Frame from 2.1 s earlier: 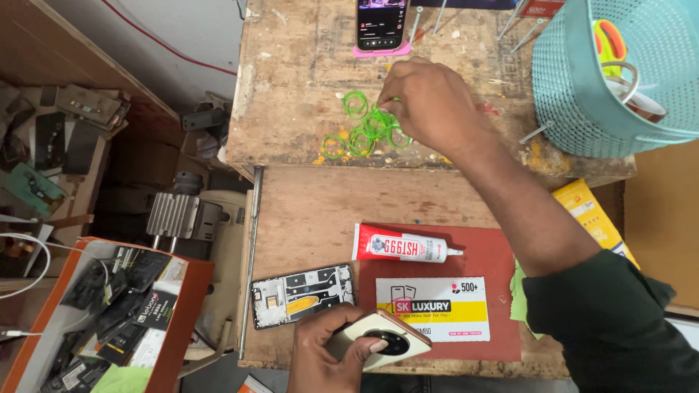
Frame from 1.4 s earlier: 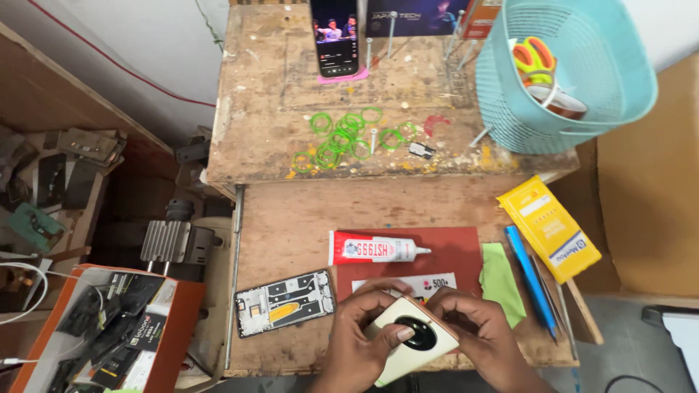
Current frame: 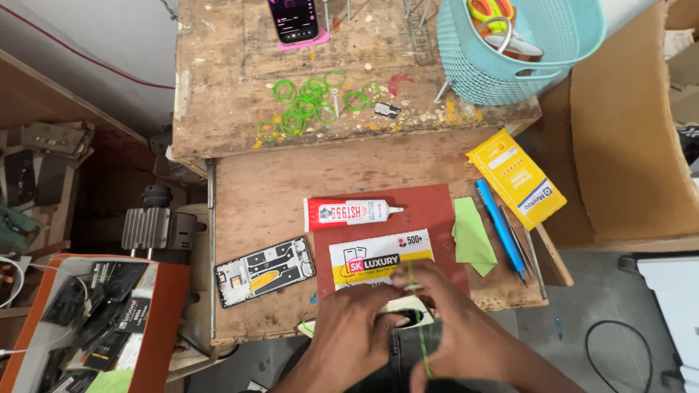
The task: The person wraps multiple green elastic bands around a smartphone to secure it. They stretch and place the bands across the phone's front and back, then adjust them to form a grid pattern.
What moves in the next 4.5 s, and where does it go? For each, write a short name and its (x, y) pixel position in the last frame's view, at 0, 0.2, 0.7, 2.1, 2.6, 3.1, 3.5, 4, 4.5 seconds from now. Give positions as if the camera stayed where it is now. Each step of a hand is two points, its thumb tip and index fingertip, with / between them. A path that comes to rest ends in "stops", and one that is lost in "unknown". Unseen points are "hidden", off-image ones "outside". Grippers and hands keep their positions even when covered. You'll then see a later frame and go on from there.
cream smartphone with round black camera: (393, 317) (383, 307) (349, 291) (397, 294) (395, 288) (388, 296) (371, 301) (423, 329) (420, 323)
green elastic band: (421, 333) (398, 305) (452, 305) (404, 271) (401, 265) (418, 281) (464, 296) (466, 331) (431, 320)
left hand: (397, 320)/(400, 300) (383, 306)/(384, 290) (343, 266)/(342, 253) (403, 278)/(397, 271) (397, 274)/(391, 271) (387, 269)/(383, 262) (363, 269)/(366, 257) (420, 309)/(414, 291) (406, 330)/(427, 307)
right hand: (409, 388)/(399, 279) (410, 333)/(398, 287) (603, 320)/(568, 301) (426, 281)/(433, 273) (428, 271)/(432, 261) (477, 319)/(477, 316) (621, 341)/(594, 348) (561, 350)/(454, 250) (428, 355)/(422, 299)

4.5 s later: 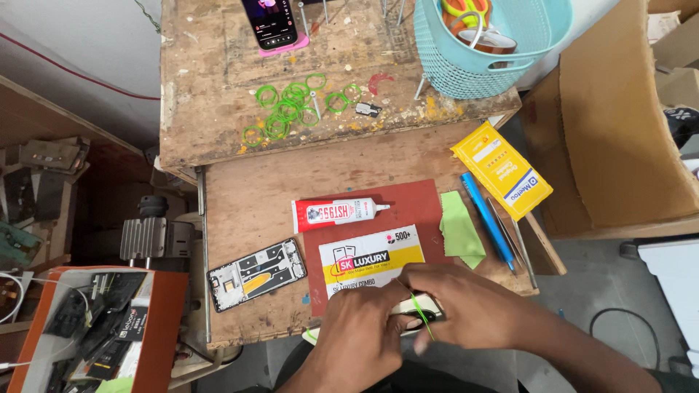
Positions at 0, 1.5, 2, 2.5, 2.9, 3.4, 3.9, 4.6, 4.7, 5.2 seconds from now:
cream smartphone with round black camera: (406, 314) (393, 299) (405, 310) (407, 312) (413, 305) (439, 315) (429, 315) (425, 310) (421, 310) (431, 328)
green elastic band: (421, 312) (391, 261) (399, 255) (406, 262) (413, 267) (424, 316) (426, 318) (416, 311) (421, 315) (425, 322)
left hand: (394, 322)/(412, 298) (387, 274)/(382, 272) (378, 278)/(401, 225) (383, 275)/(414, 249) (414, 291)/(413, 248) (418, 325)/(433, 295) (414, 323)/(422, 298) (412, 318)/(418, 300) (411, 317)/(413, 302) (418, 324)/(429, 310)
right hand: (419, 346)/(411, 292) (424, 317)/(420, 264) (419, 322)/(401, 296) (420, 329)/(403, 299) (422, 324)/(411, 299) (440, 327)/(442, 295) (456, 316)/(436, 301) (441, 311)/(430, 291) (451, 308)/(432, 279) (458, 327)/(442, 265)

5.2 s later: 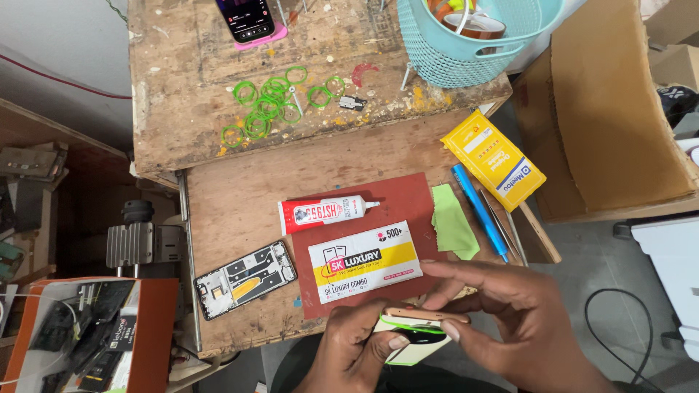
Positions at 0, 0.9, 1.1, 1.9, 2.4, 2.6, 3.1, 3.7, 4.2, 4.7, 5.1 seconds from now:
cream smartphone with round black camera: (419, 333) (427, 328) (427, 327) (409, 322) (362, 292) (348, 279) (272, 290) (251, 280) (303, 282) (349, 316) (310, 279)
green elastic band: (413, 327) (414, 333) (414, 332) (404, 327) (359, 252) (348, 234) (265, 258) (238, 249) (295, 241) (379, 299) (316, 229)
green elastic band: hidden hidden hidden hidden hidden hidden (281, 121) (273, 143) (370, 252) (399, 286) (415, 306)
left hand: (405, 330)/(417, 314) (411, 338)/(418, 319) (408, 338)/(417, 317) (395, 331)/(398, 313) (347, 278)/(350, 258) (334, 282)/(344, 275) (265, 296)/(265, 279) (245, 285)/(250, 271) (287, 267)/(306, 256) (328, 315)/(333, 294) (299, 269)/(307, 258)
right hand: (446, 330)/(429, 268) (447, 339)/(431, 268) (442, 338)/(432, 270) (449, 329)/(450, 256) (383, 314)/(378, 303) (367, 307)/(360, 296) (280, 129)/(280, 119) (282, 131)/(285, 141) (427, 230)/(387, 230) unknown

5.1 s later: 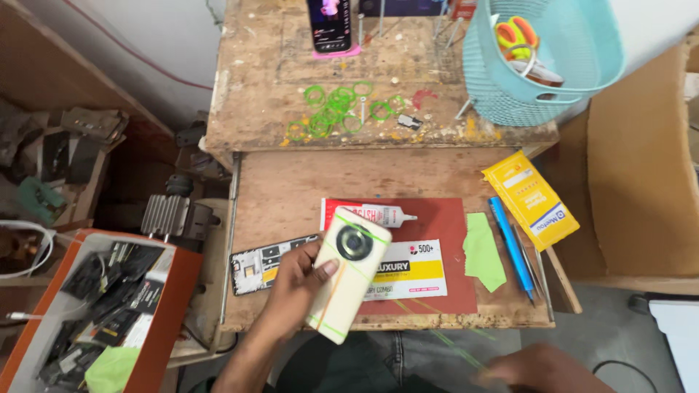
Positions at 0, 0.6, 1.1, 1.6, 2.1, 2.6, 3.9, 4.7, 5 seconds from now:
cream smartphone with round black camera: (347, 274) (375, 260) (409, 303) (377, 290) (404, 305) (439, 317) (397, 300) (435, 312) (440, 312)
green elastic band: (362, 229) (392, 229) (433, 275) (387, 242) (410, 264) (462, 311) (409, 250) (453, 291) (462, 302)
green elastic band: (431, 327) (458, 311) (459, 296) (457, 308) (503, 308) (445, 318) (493, 305) (504, 325) (469, 319)
left hand: (339, 263)/(347, 255) (362, 264)/(361, 255) (397, 303)/(397, 259) (370, 276)/(367, 252) (393, 291)/(390, 263) (400, 337)/(425, 306) (388, 284)/(384, 256) (414, 308)/(404, 278) (406, 321)/(421, 294)
right hand: (518, 384)/(487, 371) (564, 388)/(555, 377) (463, 370)/(443, 306) (535, 367)/(552, 364) (685, 371)/(570, 273) (446, 351)/(427, 297) (650, 357)/(632, 373) (521, 297)/(465, 244) (465, 379)/(436, 267)

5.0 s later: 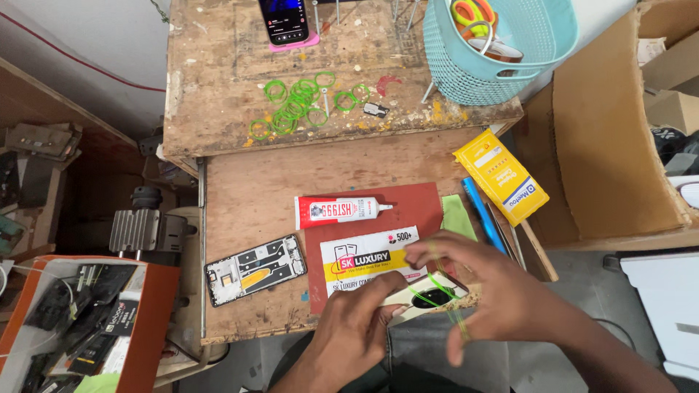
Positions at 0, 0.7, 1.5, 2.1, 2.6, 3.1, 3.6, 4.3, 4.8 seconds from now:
cream smartphone with round black camera: (421, 298) (391, 289) (384, 263) (379, 272) (361, 278) (399, 278) (405, 265) (403, 275) (389, 268)
green elastic band: (441, 286) (406, 256) (391, 233) (386, 233) (371, 230) (400, 232) (420, 250) (423, 254) (403, 247)
green elastic band: (448, 302) (399, 272) (383, 253) (380, 254) (400, 260) (420, 257) (430, 258) (407, 276) (391, 267)
left hand: (388, 310)/(400, 282) (381, 290)/(382, 265) (379, 275)/(373, 255) (377, 275)/(372, 259) (351, 267)/(352, 248) (388, 269)/(385, 251) (368, 278)/(387, 240) (358, 311)/(389, 246) (355, 300)/(380, 222)
right hand: (447, 363)/(413, 253) (453, 277)/(454, 256) (399, 254)/(401, 244) (401, 264)/(404, 255) (471, 274)/(471, 284) (496, 274)/(495, 243) (429, 272)/(428, 232) (416, 289)/(412, 259) (401, 269)/(397, 250)

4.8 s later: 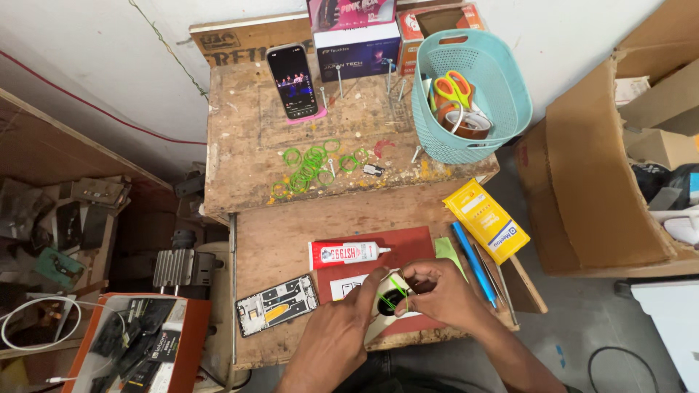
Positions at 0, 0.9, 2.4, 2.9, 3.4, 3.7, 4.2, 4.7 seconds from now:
cream smartphone with round black camera: (387, 305) (395, 316) (385, 312) (330, 308) (290, 328) (291, 326) (297, 327) (303, 328)
green elastic band: (399, 286) (413, 295) (392, 264) (330, 262) (286, 305) (288, 302) (293, 306) (301, 305)
green elastic band: (390, 302) (403, 311) (388, 283) (331, 281) (288, 321) (290, 319) (295, 322) (303, 322)
left hand: (358, 334)/(377, 267) (373, 322)/(382, 290) (382, 301)/(364, 263) (326, 301)/(302, 268) (283, 333)/(265, 314) (287, 331)/(268, 312) (291, 333)/(274, 315) (297, 335)/(280, 314)
right hand: (398, 304)/(395, 287) (405, 316)/(398, 292) (424, 275)/(426, 262) (366, 167)/(366, 150) (309, 88)/(310, 72) (306, 82)/(309, 74) (308, 89)/(306, 63) (304, 98)/(294, 72)

